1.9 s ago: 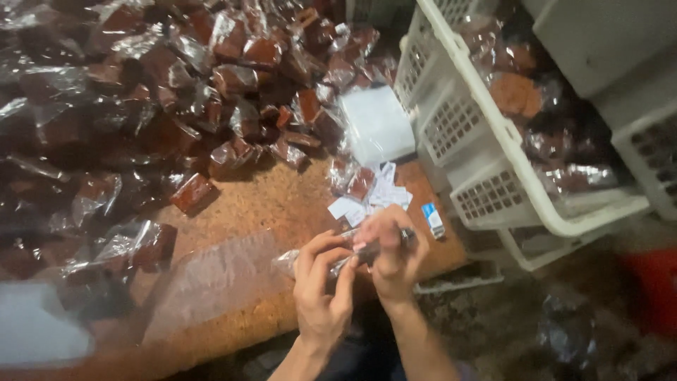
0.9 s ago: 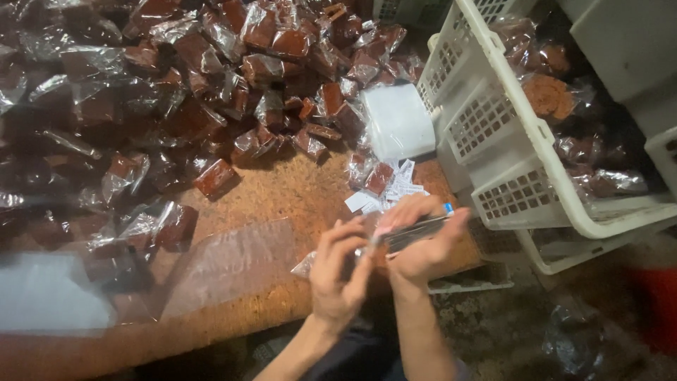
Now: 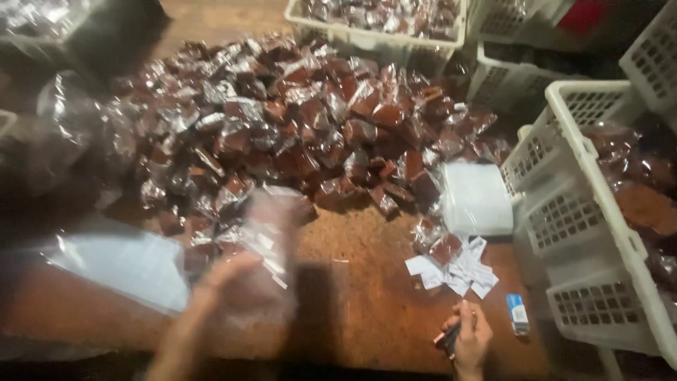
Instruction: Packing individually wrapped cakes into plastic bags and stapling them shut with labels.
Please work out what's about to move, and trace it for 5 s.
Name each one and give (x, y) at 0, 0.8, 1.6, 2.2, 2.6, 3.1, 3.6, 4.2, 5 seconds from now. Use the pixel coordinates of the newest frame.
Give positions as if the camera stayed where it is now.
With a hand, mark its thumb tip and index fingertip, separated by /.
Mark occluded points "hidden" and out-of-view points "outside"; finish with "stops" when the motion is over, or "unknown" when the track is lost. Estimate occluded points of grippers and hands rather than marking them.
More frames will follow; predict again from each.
small metal stapler with pink tip: (449, 334) (453, 300) (451, 296) stops
clear plastic bag filled with cakes: (264, 254) (127, 128) stops
long clear plastic bag: hidden (285, 282) (266, 260) (287, 266) (287, 266) (296, 286) (276, 284) stops
wrapped brown cake: hidden hidden hidden hidden (352, 230) (352, 230) (352, 230) (376, 283) (378, 278)
wrapped brown cake: hidden hidden hidden hidden hidden (307, 200) (307, 197) (356, 234) (362, 281)
left hand: (256, 271)/(261, 261) (315, 308)/(300, 296) (300, 291)/(289, 301) (341, 188)/(328, 167) (327, 181)/(315, 166) (329, 308)/(331, 271) (317, 236)/(309, 214) (369, 244)/(355, 225) (359, 277)/(362, 263)
right hand: (465, 303)/(454, 311) (441, 291)/(441, 297) (306, 146)/(327, 118) (354, 223)/(355, 197) (396, 300)/(389, 296) (388, 301)/(384, 300) (387, 302)/(383, 303) (369, 284)/(366, 285) (377, 272)/(386, 251)

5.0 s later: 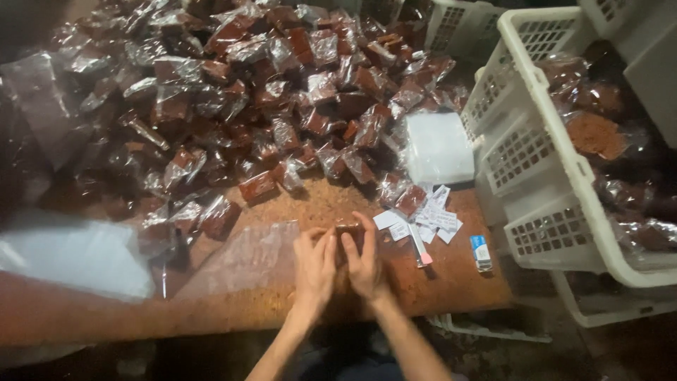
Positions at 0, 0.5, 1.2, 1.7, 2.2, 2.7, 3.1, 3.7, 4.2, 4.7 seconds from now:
long clear plastic bag: (243, 260) (237, 263) (258, 248) (252, 259) (248, 254) (256, 252) (256, 254) (271, 242) (267, 233) (272, 216)
wrapped brown cake: (349, 239) (351, 240) (351, 242) (337, 260) (321, 281) (352, 263) (315, 273) (319, 253) (303, 241) (296, 237)
wrapped brown cake: (332, 243) hidden hidden hidden hidden hidden hidden (306, 255) (294, 236) (290, 230)
left hand: (328, 240)/(331, 226) (298, 254)/(284, 244) (277, 275)/(278, 254) (310, 270)/(292, 281) (300, 270)/(288, 289) (307, 283)/(302, 276) (300, 282)/(297, 275) (305, 282)/(300, 295) (314, 288)/(309, 293) (279, 217)/(266, 209)
right hand: (346, 233)/(353, 211) (341, 246)/(342, 230) (342, 246)/(343, 231) (325, 279)/(318, 266) (317, 294)/(320, 280) (345, 274)/(345, 259) (310, 285)/(308, 263) (317, 262)/(327, 245) (307, 260)/(303, 263) (305, 257)/(313, 236)

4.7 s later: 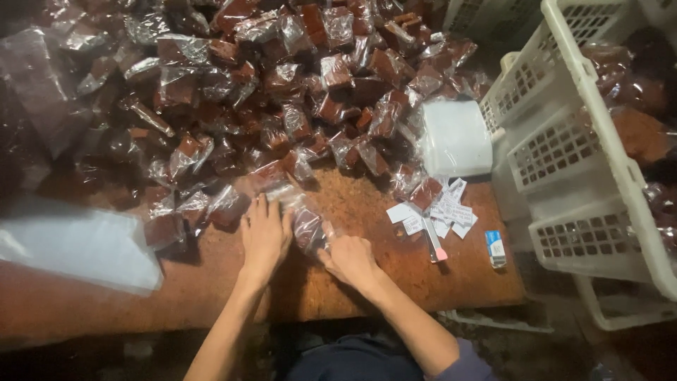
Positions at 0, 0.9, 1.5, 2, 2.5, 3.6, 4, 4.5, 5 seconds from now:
long clear plastic bag: (286, 214) (299, 219) (299, 219) (299, 219) (299, 219) (282, 218) (279, 218) (281, 213) (301, 204)
wrapped brown cake: (309, 233) (304, 229) (304, 229) (304, 229) (304, 229) (299, 222) hidden hidden hidden
wrapped brown cake: (268, 175) (284, 158) (357, 228) (378, 244) (366, 234) (333, 247) (320, 237) (317, 227) hidden
wrapped brown cake: hidden (297, 120) (294, 117) (324, 157) (357, 235) (326, 249) (310, 234) hidden hidden
left hand: (291, 212)/(277, 202) (308, 169)/(282, 153) (306, 121)/(278, 100) (327, 161)/(317, 148) (351, 234)/(352, 203) (321, 271)/(315, 285) (322, 270)/(319, 282) (310, 204)/(291, 191) (319, 163)/(313, 135)
right hand: (317, 253)/(325, 231) (359, 228)/(354, 226) (350, 216)/(343, 212) (372, 235)/(372, 218) (359, 246)/(362, 214) (335, 255)/(344, 235) (327, 254)/(328, 260) (324, 252)/(331, 227) (349, 251)/(342, 248)

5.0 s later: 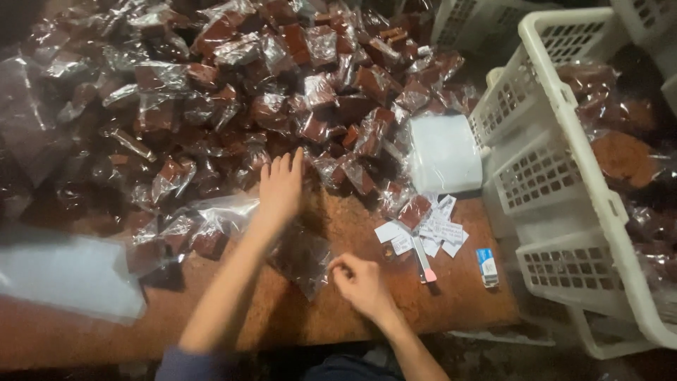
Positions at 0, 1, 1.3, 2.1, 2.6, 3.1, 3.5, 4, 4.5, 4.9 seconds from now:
long clear plastic bag: (277, 241) (277, 241) (263, 243) (258, 243) (266, 240) (266, 237) (261, 232) (270, 228) (264, 234) (264, 234)
wrapped brown cake: hidden hidden (270, 243) (268, 239) (267, 236) (264, 235) (256, 226) hidden hidden hidden
wrapped brown cake: hidden hidden hidden (291, 255) (293, 253) (285, 250) (279, 239) hidden hidden hidden
wrapped brown cake: (294, 169) (364, 229) (353, 249) (326, 298) (321, 273) (309, 263) (304, 250) (299, 245) (296, 248) (293, 251)
wrapped brown cake: (329, 171) (347, 209) (343, 235) (333, 302) (334, 270) (318, 261) hidden hidden hidden hidden
left hand: (306, 183)/(299, 155) (348, 232)/(354, 195) (321, 260)/(314, 236) (303, 282)/(303, 282) (308, 289)/(302, 306) (312, 289)/(307, 301) (317, 291)/(309, 301) (287, 218)/(248, 203) (342, 199)/(353, 176) (349, 187)/(348, 167)
right hand: (336, 275)/(329, 272) (356, 248)/(357, 231) (358, 256)/(365, 236) (325, 288)/(317, 272) (325, 269)/(335, 247) (312, 275)/(316, 282) (323, 262)/(331, 255) (305, 266)/(316, 240) (361, 224)/(378, 198) (373, 211)/(380, 189)

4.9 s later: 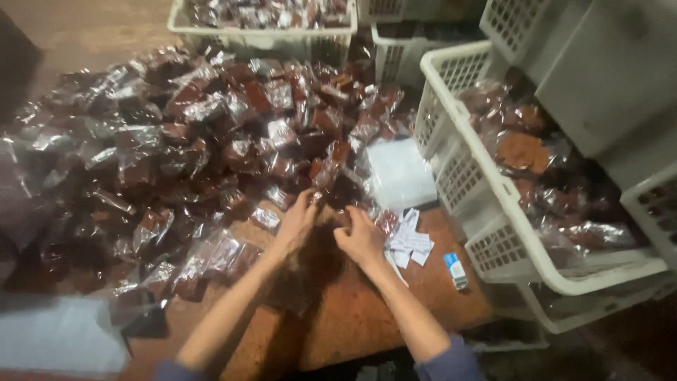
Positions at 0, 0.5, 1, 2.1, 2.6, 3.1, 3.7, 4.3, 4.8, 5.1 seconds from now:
long clear plastic bag: (239, 260) (239, 260) (244, 268) (251, 269) stops
wrapped brown cake: (316, 201) (325, 247) hidden (292, 291) (291, 293) (280, 283) hidden hidden hidden (281, 281)
wrapped brown cake: (343, 220) (346, 247) (337, 286) (306, 291) (306, 286) (296, 278) hidden hidden hidden hidden
wrapped brown cake: hidden (330, 202) (330, 202) (330, 202) (330, 202) (330, 202) (330, 202) (363, 274) (359, 275) (359, 286)
wrapped brown cake: hidden hidden hidden hidden hidden hidden hidden hidden (306, 211) (339, 288)
left hand: (317, 211)/(315, 194) (324, 262)/(334, 255) (300, 307)/(293, 280) (291, 315)/(287, 325) (286, 313)/(288, 332) (299, 313)/(297, 330) (331, 239)/(323, 234) (305, 176)/(299, 169) (307, 207)/(317, 206) (331, 288)/(332, 282)
right hand: (343, 231)/(347, 209) (345, 240)/(337, 230) (332, 297)/(327, 282) (299, 294)/(296, 268) (301, 292)/(310, 273) (293, 286)/(296, 289) (339, 291)/(331, 283) (359, 264)/(353, 257) (357, 266)/(355, 253) (355, 282)/(367, 258)

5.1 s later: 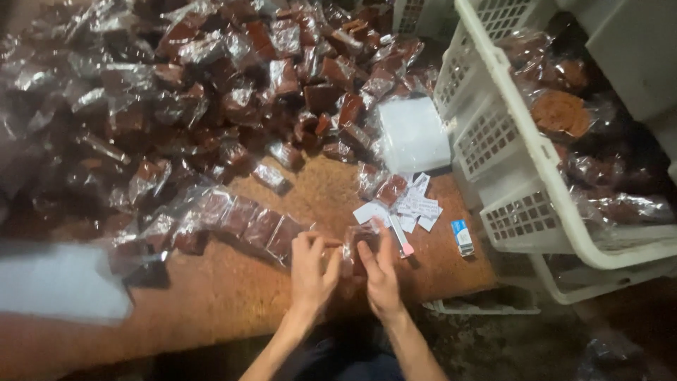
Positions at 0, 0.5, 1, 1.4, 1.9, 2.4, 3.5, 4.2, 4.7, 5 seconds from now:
long clear plastic bag: (257, 226) (252, 225) (257, 226) (253, 229) (260, 234) (276, 245) (258, 242) (261, 245) (256, 244) (252, 244)
wrapped brown cake: (215, 208) (213, 210) (216, 209) (209, 210) hidden hidden hidden (209, 238) (202, 240) (201, 242)
wrapped brown cake: (238, 217) (238, 218) (239, 217) (233, 219) hidden hidden hidden (235, 242) (229, 242) (227, 243)
wrapped brown cake: (261, 228) (260, 228) (261, 225) (255, 228) hidden hidden hidden (262, 242) (255, 243) (253, 244)
wrapped brown cake: (365, 249) (321, 262) (315, 246) (300, 246) (304, 247) (320, 250) (307, 246) (306, 244) stops
wrapped brown cake: (345, 250) (310, 261) (304, 246) (292, 250) hidden hidden hidden hidden hidden hidden
left hand: (337, 249)/(338, 243) (302, 266)/(301, 251) (307, 277)/(305, 280) (315, 278)/(309, 283) (319, 270)/(308, 272) (292, 276)/(303, 224) (289, 275)/(297, 221) (346, 256)/(319, 232) (327, 262)/(322, 239) (328, 269)/(320, 241)
right hand: (362, 244)/(374, 222) (309, 264)/(306, 242) (310, 250)/(321, 236) (303, 250)/(307, 269) (309, 259)/(308, 261) (318, 259)/(330, 264) (312, 257)/(320, 260) (423, 213)/(433, 204) (430, 212)/(439, 208) (421, 213)/(426, 209)

